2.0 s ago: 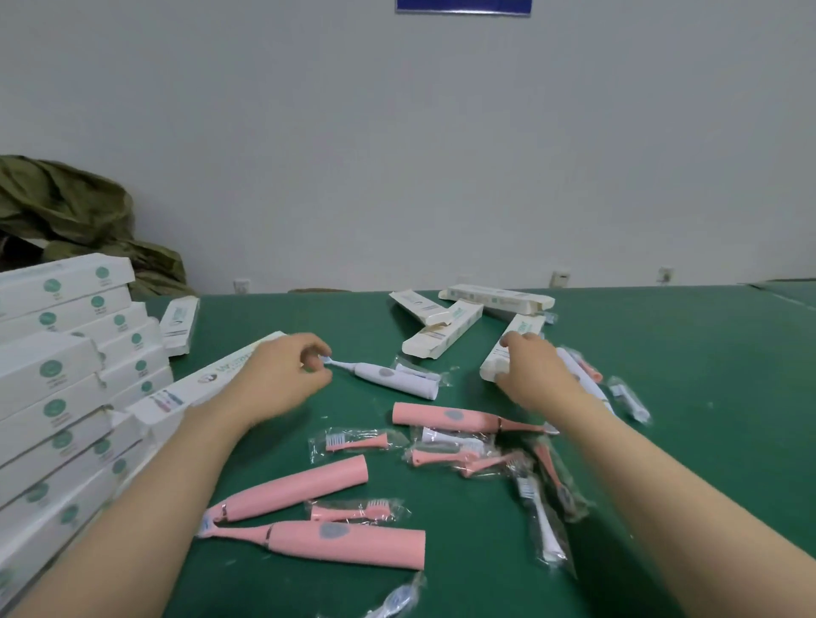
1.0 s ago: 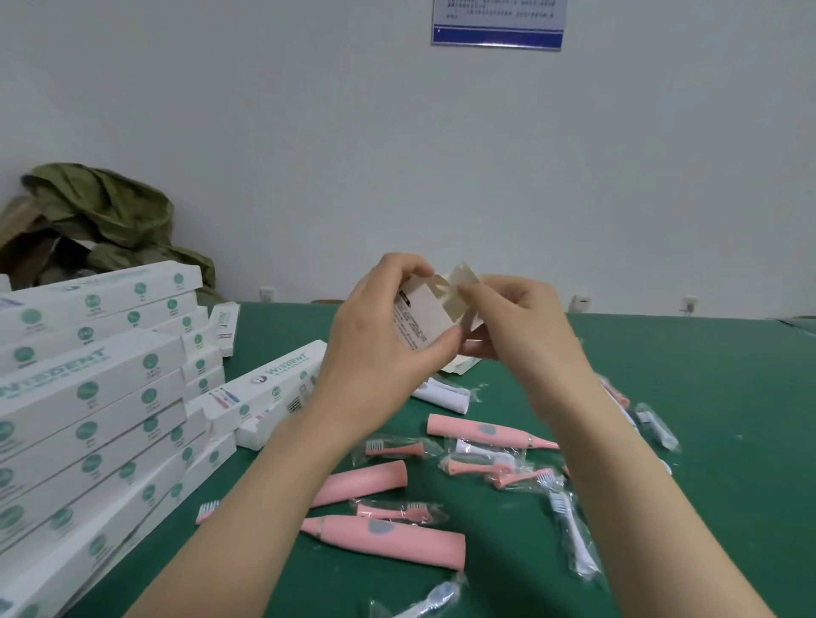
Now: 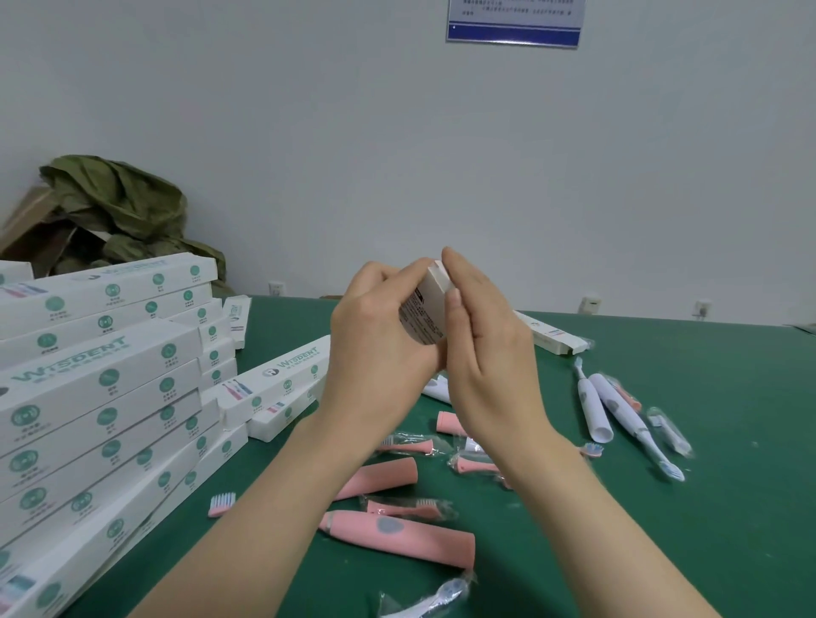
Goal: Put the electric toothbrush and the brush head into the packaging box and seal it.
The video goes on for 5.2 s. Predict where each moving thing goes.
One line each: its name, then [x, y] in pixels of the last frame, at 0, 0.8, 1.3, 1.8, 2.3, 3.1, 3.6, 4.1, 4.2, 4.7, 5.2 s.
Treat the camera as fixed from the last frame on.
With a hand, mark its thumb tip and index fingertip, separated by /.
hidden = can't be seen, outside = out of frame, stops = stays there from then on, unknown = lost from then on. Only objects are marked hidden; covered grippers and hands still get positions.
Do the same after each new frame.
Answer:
white toothbrush packaging box: [428, 306] [414, 276] [411, 329] [405, 349] [408, 333] [384, 342] [382, 329] [394, 332] [392, 328] [403, 341] [426, 370]
pink electric toothbrush: [450, 423] [450, 423] [450, 423] [450, 423] [450, 423] [490, 356] [556, 249] [410, 337] [406, 335] [413, 351] [444, 379]
wrapped pink brush head: [474, 465] [474, 465] [474, 465] [474, 465] [474, 465] [474, 465] [474, 465] [474, 465] [474, 465] [460, 406] [453, 353]
left hand: [443, 319]/[448, 271] [382, 298]/[356, 228] [446, 357]/[441, 268] [452, 351]/[446, 324] [459, 340]/[442, 288] [406, 344]/[397, 305] [401, 341]/[389, 297] [416, 337]/[406, 293] [413, 335]/[401, 290] [424, 353]/[418, 302] [451, 387]/[450, 335]
right hand: [451, 292]/[440, 252] [494, 300]/[487, 320] [444, 303]/[461, 311] [471, 301]/[444, 325] [457, 301]/[429, 322] [487, 347]/[485, 358] [582, 240]/[654, 214] [451, 295]/[446, 300] [463, 326]/[455, 334] [452, 402]/[472, 415] [462, 349]/[458, 370]

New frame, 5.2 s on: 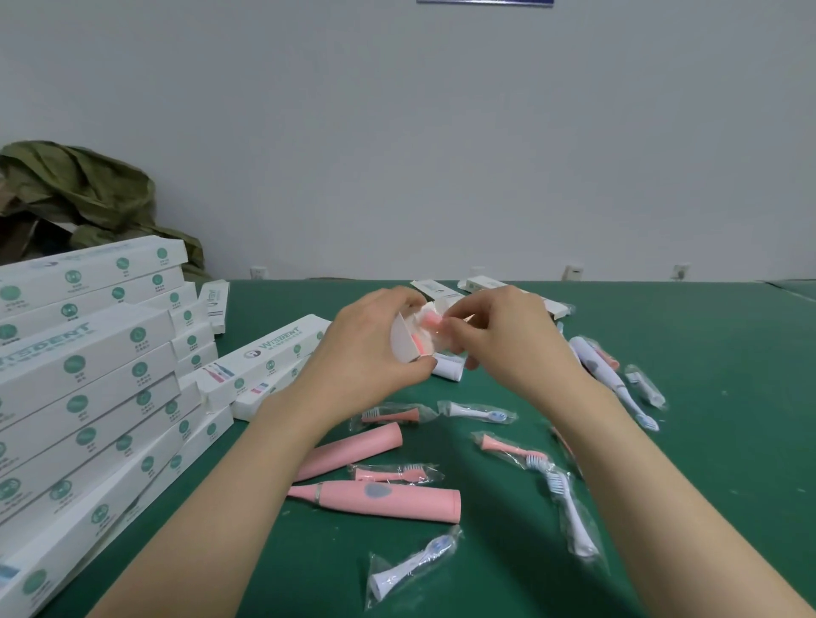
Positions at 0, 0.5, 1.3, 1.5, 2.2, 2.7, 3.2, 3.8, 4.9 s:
white toothbrush packaging box: [405, 339] [409, 348] [392, 330] [370, 326] [337, 317] [371, 316] [376, 315] [388, 314] [385, 327]
pink electric toothbrush: [420, 344] [423, 355] hidden hidden [367, 320] [395, 320] [403, 320] [407, 318] hidden
wrapped pink brush head: [431, 320] [427, 331] [408, 310] hidden hidden hidden hidden hidden hidden
wrapped pink brush head: [393, 415] [393, 415] [393, 415] [393, 415] [388, 374] [426, 279] [394, 286] hidden hidden
left hand: [431, 355]/[428, 304] [432, 371]/[445, 311] [427, 350]/[423, 278] [407, 340]/[401, 267] [388, 333]/[372, 267] [415, 333]/[397, 272] [422, 334]/[408, 268] [442, 343]/[411, 254] [427, 346]/[399, 307]
right hand: [440, 316]/[437, 337] [426, 320]/[419, 317] [415, 302]/[418, 285] [409, 318]/[378, 309] [384, 371]/[391, 384] [445, 281]/[445, 280] [396, 281]/[393, 269] [437, 279]/[436, 280] [431, 297]/[414, 264]

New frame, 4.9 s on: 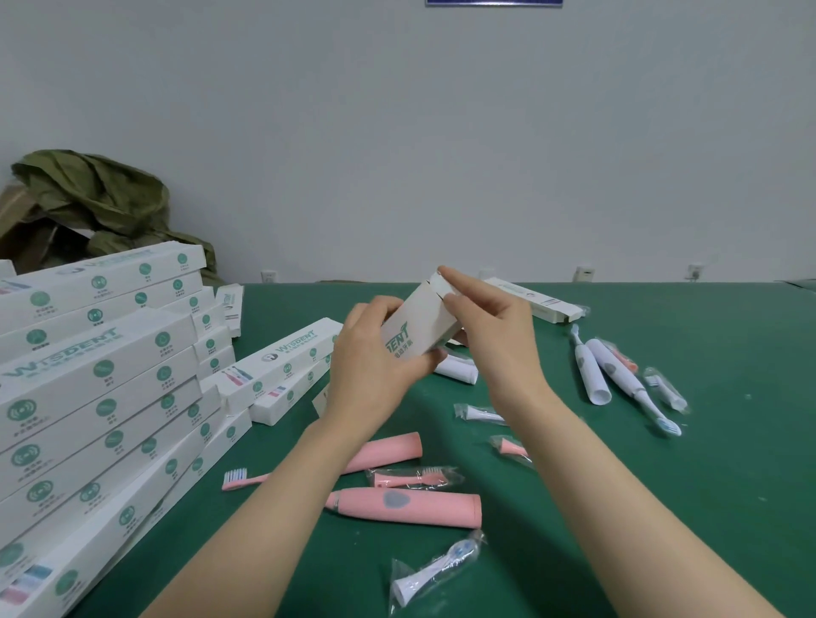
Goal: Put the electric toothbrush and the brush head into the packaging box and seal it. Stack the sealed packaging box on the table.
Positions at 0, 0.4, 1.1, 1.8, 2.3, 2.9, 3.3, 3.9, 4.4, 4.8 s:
white toothbrush packaging box: [408, 331] [408, 325] [391, 318] [302, 333] [262, 341] stops
white toothbrush packaging box: [454, 297] [454, 297] [454, 297] [454, 297] [452, 291] [431, 273] [381, 256] [426, 303] [401, 276] [419, 289]
left hand: [444, 350]/[416, 310] [451, 339]/[432, 303] [445, 319]/[412, 262] [318, 337]/[295, 322] [416, 398]/[413, 376] [414, 348]/[380, 309] [383, 264]/[398, 262] [398, 323]/[405, 275] [442, 308]/[415, 234] [449, 311]/[441, 252]
right hand: [448, 300]/[432, 268] [458, 284]/[440, 254] [477, 274]/[454, 246] [462, 363]/[457, 375] [472, 291]/[480, 290] [459, 296]/[460, 265] [389, 291]/[403, 270] [434, 309]/[423, 315] [398, 299]/[380, 323] [437, 247]/[408, 237]

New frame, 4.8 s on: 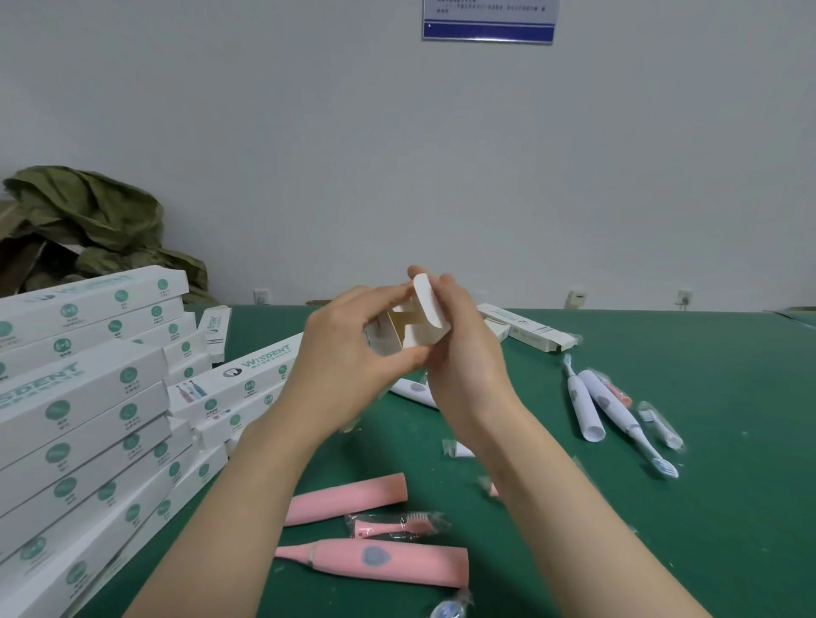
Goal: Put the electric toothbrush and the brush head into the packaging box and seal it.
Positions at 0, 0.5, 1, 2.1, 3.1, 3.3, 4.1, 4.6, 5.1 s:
white toothbrush packaging box: [405, 324] [401, 323] [398, 331] [384, 286] [386, 368] [398, 344] [394, 359] [332, 327] [321, 312]
left hand: [436, 348]/[428, 286] [418, 343]/[415, 296] [438, 368]/[413, 289] [421, 305]/[380, 245] [428, 376]/[421, 325] [430, 361]/[410, 274] [414, 298]/[416, 310] [376, 303]/[364, 261] [352, 307]/[335, 265]
right hand: [425, 281]/[394, 269] [437, 288]/[401, 270] [441, 291]/[407, 289] [452, 275]/[423, 276] [440, 334]/[431, 349] [457, 300]/[445, 326] [454, 287]/[433, 327] [409, 349]/[401, 363] [405, 474]/[387, 460]

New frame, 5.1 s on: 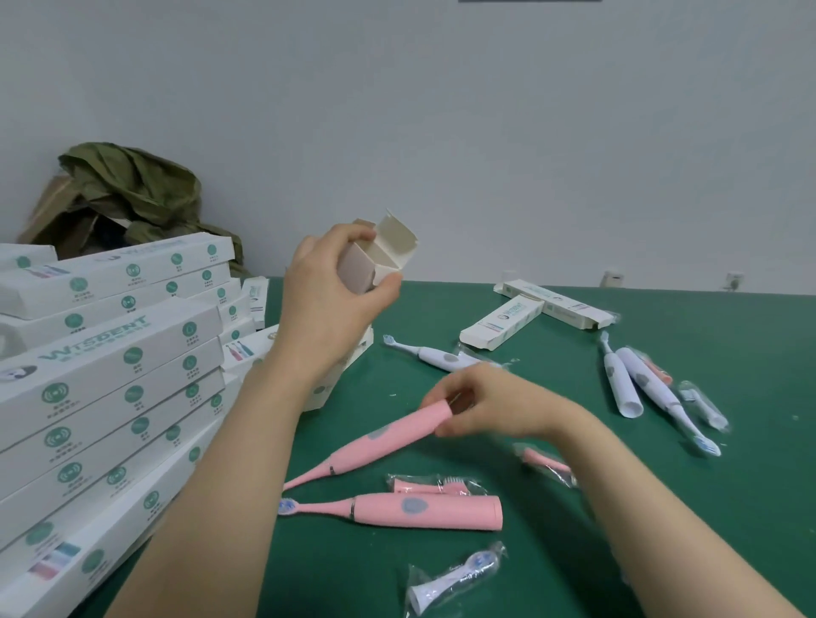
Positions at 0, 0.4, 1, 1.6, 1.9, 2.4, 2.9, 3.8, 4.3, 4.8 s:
white toothbrush packaging box: [363, 274] [381, 289] [413, 308] [427, 311] [427, 319] [437, 325] [448, 345] [447, 340] [426, 329] [401, 315]
pink electric toothbrush: [376, 443] [528, 263] [569, 223] [490, 278] [456, 319] [467, 324] hidden hidden hidden hidden
wrapped pink brush head: [546, 463] [546, 463] [546, 463] [546, 463] [546, 463] [531, 363] [489, 333] [490, 322] hidden hidden
wrapped pink brush head: [432, 487] [432, 487] [432, 487] [432, 487] [432, 487] [432, 487] [432, 487] [432, 487] [432, 487] [440, 454]
left hand: [394, 271]/[377, 229] [400, 299]/[392, 256] [441, 315]/[437, 273] [463, 324]/[456, 285] [458, 328]/[451, 288] [469, 340]/[461, 300] [481, 366]/[492, 321] [478, 362]/[482, 301] [459, 342]/[454, 282] [441, 316]/[422, 256]
right hand: [439, 434]/[422, 420] [608, 224]/[595, 214] [658, 181]/[672, 164] [505, 237]/[513, 231] [507, 324]/[500, 317] [500, 333]/[474, 327] [516, 322]/[477, 321] [509, 302]/[517, 283] [506, 310]/[482, 304] [467, 452]/[477, 458]

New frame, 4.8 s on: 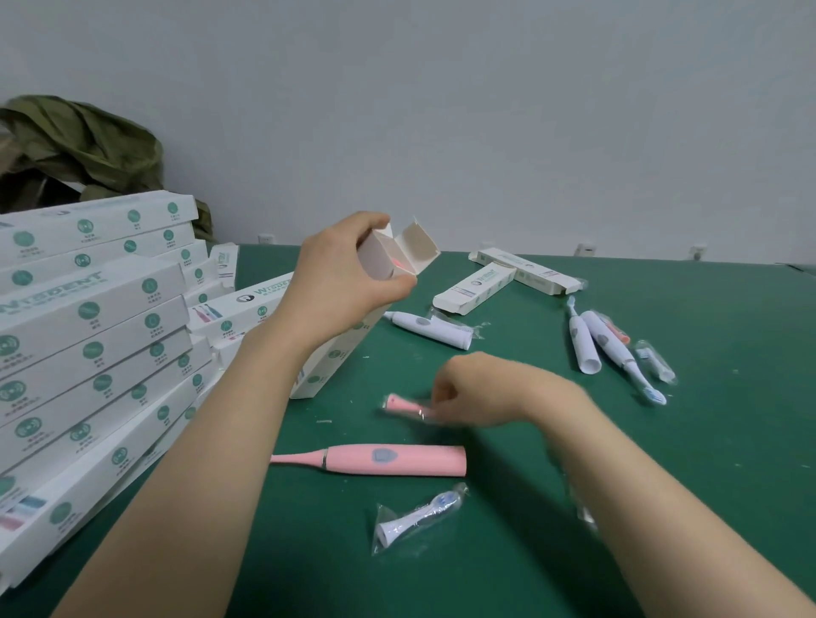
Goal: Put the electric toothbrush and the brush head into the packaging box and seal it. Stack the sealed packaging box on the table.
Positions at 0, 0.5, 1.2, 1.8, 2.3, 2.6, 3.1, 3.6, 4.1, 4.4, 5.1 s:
white toothbrush packaging box: [372, 274] [400, 275] [420, 289] [425, 287] [422, 274] [445, 289] [447, 288] [396, 304] [299, 248] [285, 268] [261, 278]
wrapped pink brush head: [411, 408] [466, 245] [458, 271] hidden hidden hidden hidden hidden hidden hidden hidden
left hand: [412, 274]/[393, 215] [432, 292]/[421, 232] [456, 311]/[451, 241] [467, 320]/[457, 230] [454, 276]/[445, 258] [473, 330]/[448, 256] [467, 312]/[447, 282] [469, 320]/[458, 237] [341, 265]/[326, 237] [300, 292]/[285, 265] [394, 375]/[395, 361]
right hand: [436, 406]/[446, 412] [490, 243]/[478, 264] [458, 265]/[469, 252] [466, 276]/[457, 283] [456, 238]/[430, 258] [477, 257]/[459, 238] [483, 257]/[478, 235] [497, 261]/[481, 274] [477, 327]/[465, 332] [461, 349]/[448, 348] [470, 294]/[454, 280]

